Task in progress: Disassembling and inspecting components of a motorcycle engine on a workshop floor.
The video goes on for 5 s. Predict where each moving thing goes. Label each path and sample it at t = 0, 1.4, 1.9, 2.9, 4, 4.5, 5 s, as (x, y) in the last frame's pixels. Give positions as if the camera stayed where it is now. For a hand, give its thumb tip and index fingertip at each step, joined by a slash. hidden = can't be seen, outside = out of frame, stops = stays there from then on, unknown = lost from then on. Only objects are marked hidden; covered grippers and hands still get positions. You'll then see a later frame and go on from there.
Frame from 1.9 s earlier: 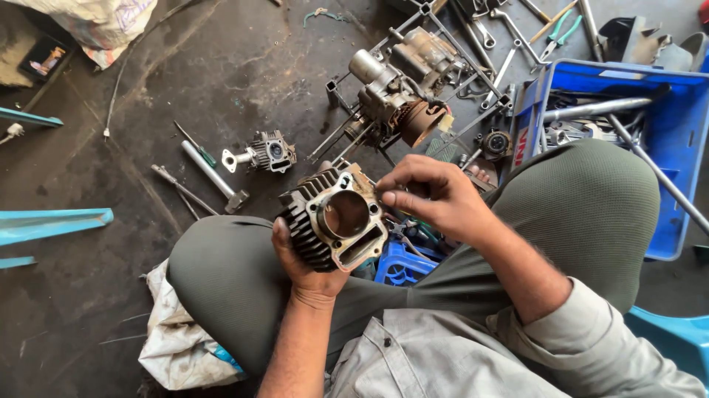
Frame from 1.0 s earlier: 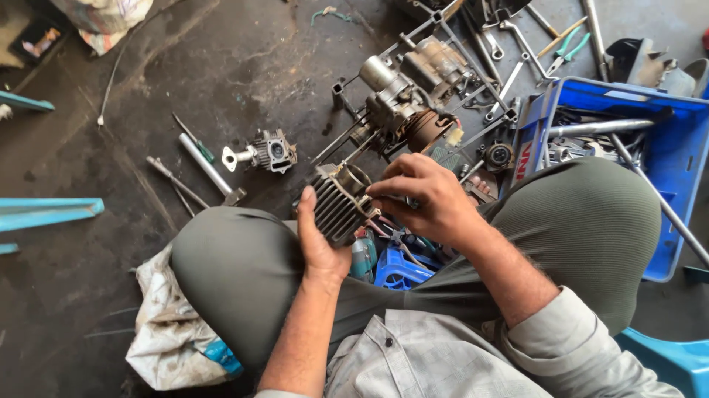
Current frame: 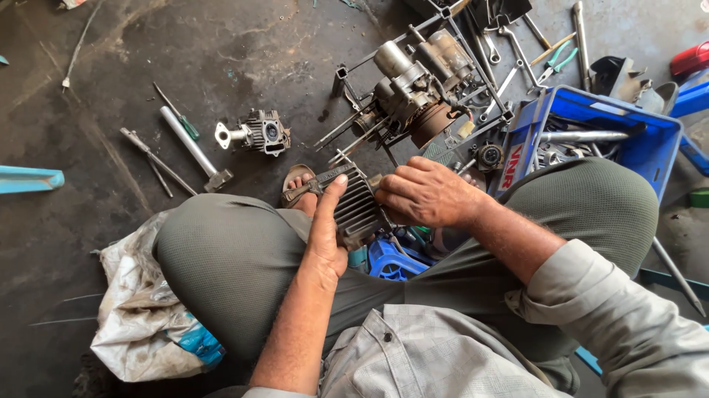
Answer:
finned engine cylinder block: (354, 206) (355, 208) (341, 208) (320, 182) (249, 148) (324, 271) (256, 155)
small dark dowel pin: hidden hidden (392, 183) (390, 173) hidden hidden (307, 116)
left hand: (340, 179)/(345, 177) (344, 182)/(348, 181) (326, 182)/(327, 182) (285, 158)/(322, 166) (204, 144)/(234, 134) (284, 287)/(297, 288) (212, 145)/(237, 144)
right hand: (389, 210)/(376, 193) (390, 214)/(378, 194) (411, 160)/(398, 153) (382, 185)/(379, 171) (317, 113)/(315, 116) (319, 120)/(318, 122) (314, 114)/(318, 109)

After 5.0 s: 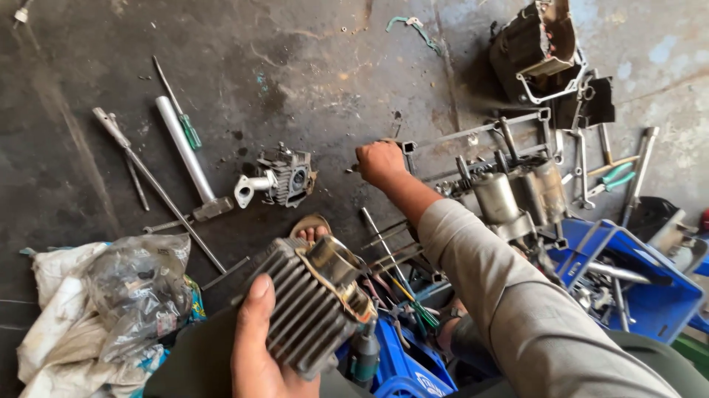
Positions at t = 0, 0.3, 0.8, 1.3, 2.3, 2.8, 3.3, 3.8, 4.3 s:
finned engine cylinder block: (310, 304) (318, 306) (332, 320) (352, 320) (321, 312) (352, 317) (370, 384) outside outside
combination pliers with pale handles: hidden hidden hidden hidden hidden (365, 275) (395, 303) (447, 332) outside
small dark dowel pin: (351, 169) (366, 172) (366, 172) (366, 172) (366, 172) (366, 172) (366, 172) hidden hidden
left hand: (257, 283)/(286, 265) (273, 287)/(318, 264) (275, 301)/(317, 278) (300, 297)/(341, 269) (269, 286)/(302, 266) (321, 295)/(347, 264) (309, 385)/(368, 322) outside/(346, 349) outside/(373, 322)
right hand: (359, 166)/(365, 162) (347, 154)/(353, 147) (431, 225)/(406, 235) (392, 289)/(395, 286) (363, 283)/(370, 276) (367, 291)/(373, 280) (402, 322)/(394, 294) (458, 379)/(436, 336) outside

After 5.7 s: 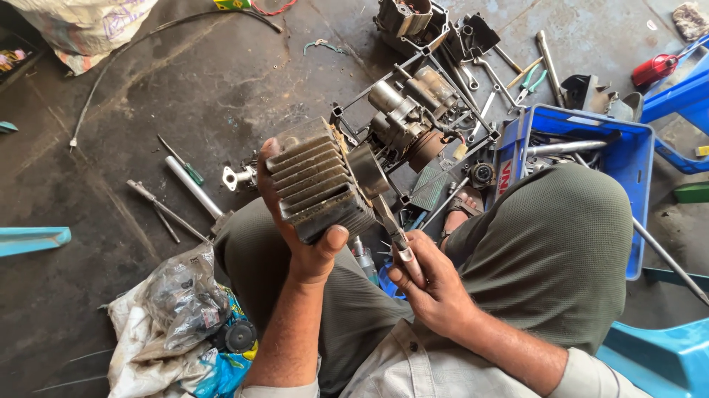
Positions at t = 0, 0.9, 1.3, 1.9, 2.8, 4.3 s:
finned engine cylinder block: (321, 182) (328, 171) (298, 181) (301, 191) (313, 199) (315, 176)
combination pliers with pale handles: (397, 238) (397, 234) (413, 225) (385, 253) (380, 245) (405, 245)
left hand: (339, 239)/(272, 151) (351, 219)/(281, 140) (284, 208)/(252, 141) (239, 200)/(280, 140) (244, 215)/(297, 137) (256, 190)/(301, 158)
right hand: (387, 272)/(396, 261) (379, 268)/(384, 258) (400, 261)/(399, 250) (414, 282)/(416, 256) (398, 269)/(408, 253) (401, 261)/(403, 247)

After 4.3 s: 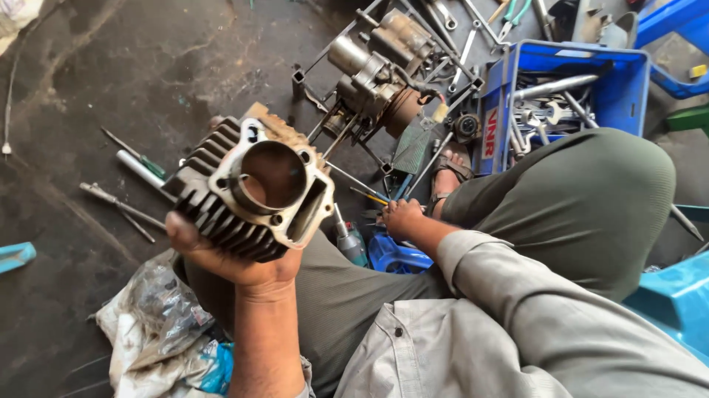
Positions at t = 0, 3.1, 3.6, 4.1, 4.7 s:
finned engine cylinder block: (253, 186) (338, 188) (352, 194) (361, 191) (363, 196)
green-handled long-nose pliers: (512, 15) hidden hidden (549, 150) (559, 178)
combination pliers with pale handles: (385, 220) (404, 240) stops
left hand: (182, 219)/(233, 167) (260, 196)/(315, 145) (279, 201)/(336, 157) (292, 194)/(339, 176) (296, 197)/(349, 167)

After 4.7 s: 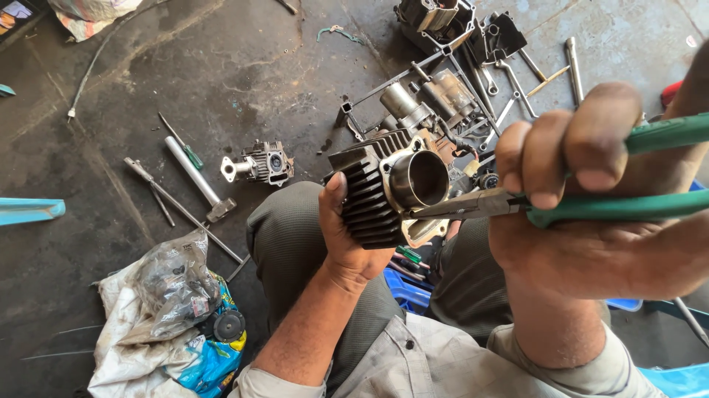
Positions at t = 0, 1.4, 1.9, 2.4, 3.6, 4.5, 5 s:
finned engine cylinder block: (391, 188) (423, 195) (309, 172) (235, 207) (226, 228) (271, 204) (301, 216)
green-handled long-nose pliers: (548, 201) (683, 261) (508, 179) (367, 128) (304, 121) (412, 115) (463, 154)
left hand: (338, 174)/(386, 163) (375, 167)/(434, 162) (245, 173)/(297, 133) (164, 228)/(211, 200) (169, 310)/(211, 268) (207, 212)/(254, 175) (214, 220)/(294, 151)
right hand: (670, 168)/(619, 181) (701, 227)/(644, 235) (521, 156)/(495, 159) (364, 114)/(357, 114) (296, 118)/(301, 115) (426, 64)/(429, 63) (462, 120)/(449, 116)

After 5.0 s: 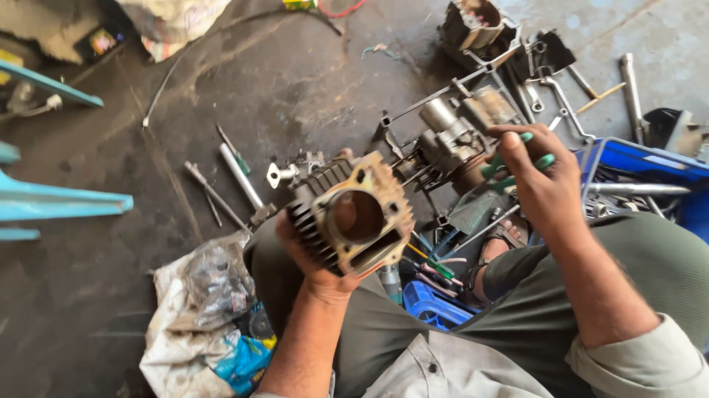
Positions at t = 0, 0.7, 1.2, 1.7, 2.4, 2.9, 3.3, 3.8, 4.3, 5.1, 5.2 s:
finned engine cylinder block: (351, 217) (348, 188) (364, 176) (381, 158) (362, 173) (314, 179) (309, 181) (257, 183) (231, 198) (305, 226) (309, 223)
green-handled long-nose pliers: (507, 168) (519, 166) (419, 194) (447, 180) (469, 186) (490, 171) (479, 175) (507, 157) (499, 157) (498, 154) (496, 151)
left hand: (276, 214)/(348, 157) (303, 174)/(350, 161) (320, 166)/(366, 154) (305, 181)/(367, 153) (320, 174)/(367, 158) (268, 184)/(315, 159) (264, 188)/(310, 162) (191, 220)/(253, 156) (165, 232)/(247, 166) (209, 219)/(290, 165) (221, 218)/(290, 170)
right hand: (508, 135)/(495, 131) (574, 119)/(548, 128) (389, 217)/(401, 157) (409, 205)/(430, 145) (427, 192)/(447, 146) (467, 146)/(469, 147) (483, 134)/(484, 135) (538, 113)/(534, 113) (533, 117)/(529, 112) (523, 122)/(521, 114) (521, 115)/(519, 115)

